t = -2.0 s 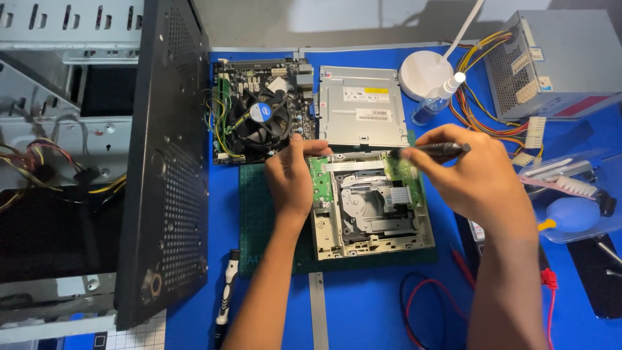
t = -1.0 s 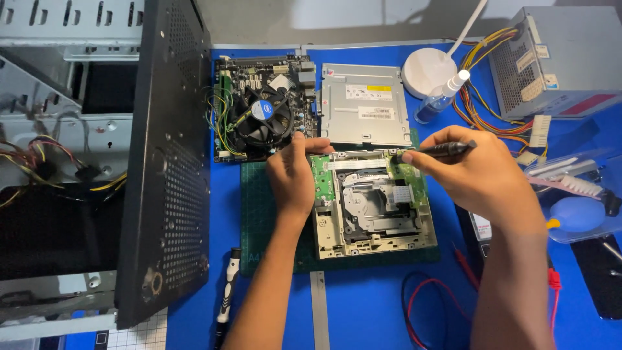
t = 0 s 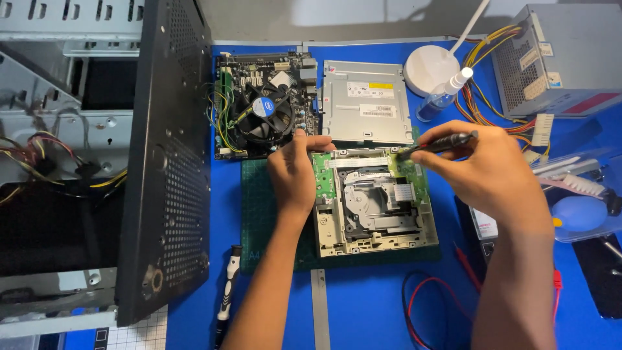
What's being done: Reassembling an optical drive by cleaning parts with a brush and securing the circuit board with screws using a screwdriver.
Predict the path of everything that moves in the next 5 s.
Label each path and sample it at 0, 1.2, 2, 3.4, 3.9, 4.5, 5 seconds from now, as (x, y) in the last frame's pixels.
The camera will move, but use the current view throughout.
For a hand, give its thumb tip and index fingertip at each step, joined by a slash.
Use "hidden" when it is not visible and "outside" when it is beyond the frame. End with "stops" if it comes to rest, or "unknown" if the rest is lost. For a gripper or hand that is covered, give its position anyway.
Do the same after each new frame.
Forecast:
small black brush: (436, 147) (430, 145) (420, 154) (436, 152) (442, 160) (432, 155) (438, 144)
right hand: (411, 158)/(417, 154) (404, 153)/(421, 149) (391, 163)/(407, 156) (407, 155)/(420, 163) (407, 166)/(418, 178) (400, 162)/(406, 171) (412, 143)/(427, 143)

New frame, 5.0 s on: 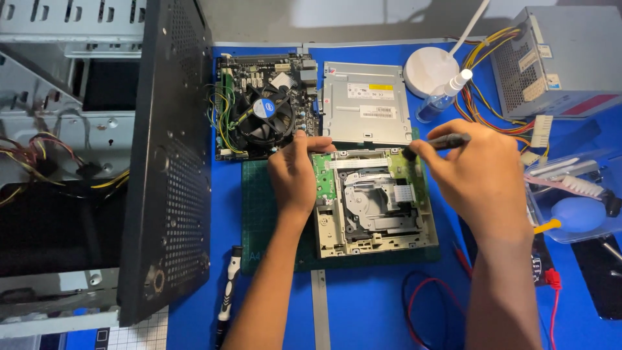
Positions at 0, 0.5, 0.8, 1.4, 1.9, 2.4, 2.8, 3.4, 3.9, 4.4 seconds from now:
small black brush: (437, 144) (441, 142) (432, 145) (432, 147) (443, 142) (435, 149) (439, 151) (442, 153) (450, 156) (436, 180)
right hand: (411, 144)/(426, 144) (414, 141)/(429, 143) (405, 146)/(417, 144) (402, 152)/(413, 151) (419, 144)/(429, 144) (405, 151)/(418, 152) (407, 159)/(422, 156) (411, 158)/(426, 165) (427, 156)/(434, 173) (406, 192)/(426, 206)

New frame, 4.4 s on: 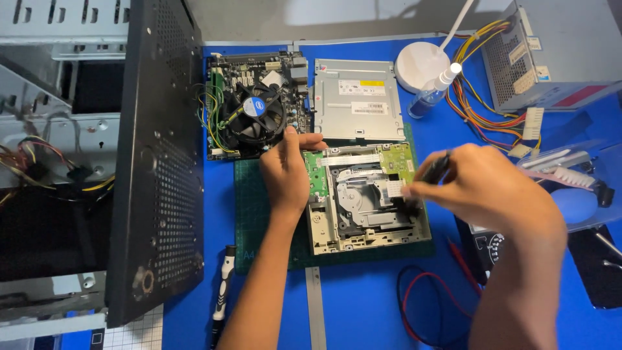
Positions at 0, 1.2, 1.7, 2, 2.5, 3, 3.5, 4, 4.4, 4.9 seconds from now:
small black brush: (431, 177) (431, 165) (438, 154) (431, 154) (428, 146) (423, 142) (430, 139) (414, 149) (434, 139) (419, 144)
right hand: (400, 189)/(421, 203) (405, 169)/(447, 199) (409, 159)/(423, 177) (409, 166)/(412, 161) (398, 155)/(404, 151) (400, 148)/(408, 140) (409, 144)/(414, 137) (385, 158)/(389, 157) (413, 143)/(418, 135) (392, 152)/(400, 142)

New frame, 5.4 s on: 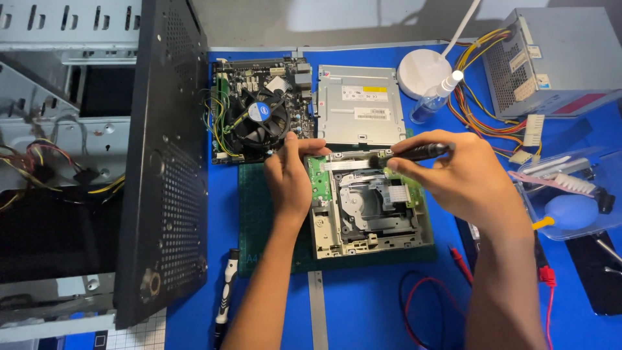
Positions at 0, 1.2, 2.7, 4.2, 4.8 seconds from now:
small black brush: (416, 154) (409, 152) (429, 146) (430, 147) (417, 155)
right hand: (387, 164)/(392, 165) (383, 160)/(390, 158) (408, 147)/(415, 143) (406, 151)/(415, 149) (385, 164)/(396, 160)

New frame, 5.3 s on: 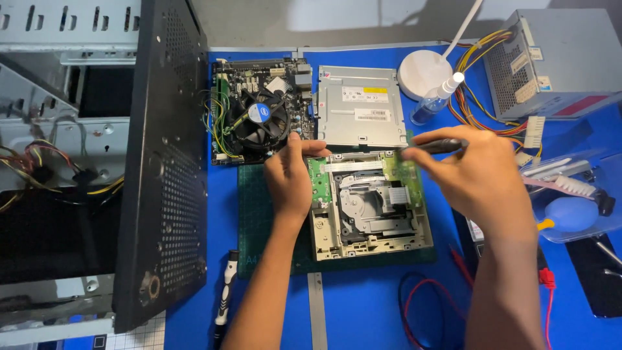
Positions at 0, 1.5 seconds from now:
small black brush: (433, 148) (416, 160)
right hand: (401, 153)/(412, 147) (388, 164)/(395, 170)

